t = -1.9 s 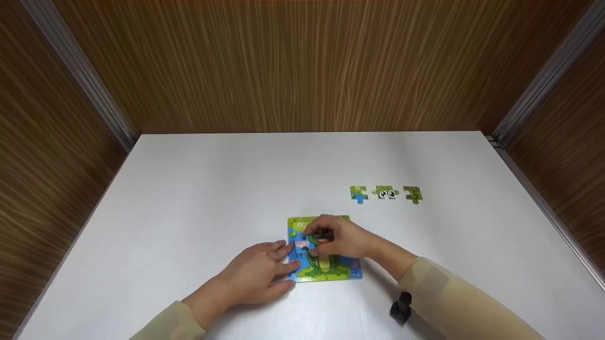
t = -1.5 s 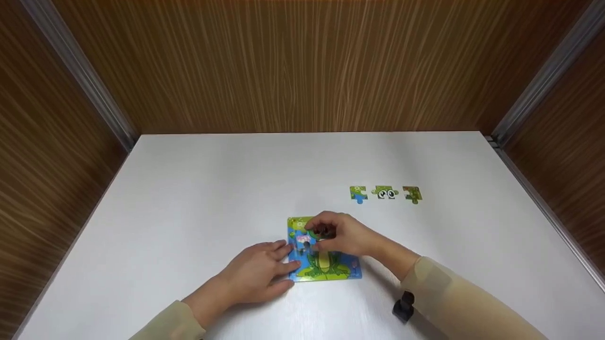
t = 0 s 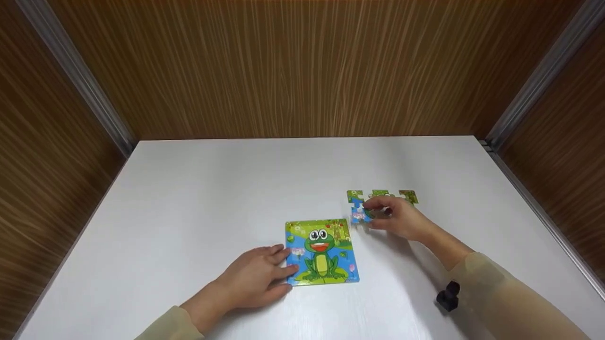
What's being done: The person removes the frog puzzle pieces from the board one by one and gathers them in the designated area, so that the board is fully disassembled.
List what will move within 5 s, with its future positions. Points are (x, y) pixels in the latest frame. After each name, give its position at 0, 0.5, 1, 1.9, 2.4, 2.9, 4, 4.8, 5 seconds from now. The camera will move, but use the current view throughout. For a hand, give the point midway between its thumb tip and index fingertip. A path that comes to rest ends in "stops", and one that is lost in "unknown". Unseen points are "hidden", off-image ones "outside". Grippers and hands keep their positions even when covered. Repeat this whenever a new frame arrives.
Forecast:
left hand: (300, 274) (300, 274) (300, 274) (300, 274) (300, 274) (301, 274) (316, 273) stops
right hand: (371, 214) (370, 218) (369, 219) (361, 215) (331, 233) (327, 244) (325, 245) (326, 241) (326, 239)

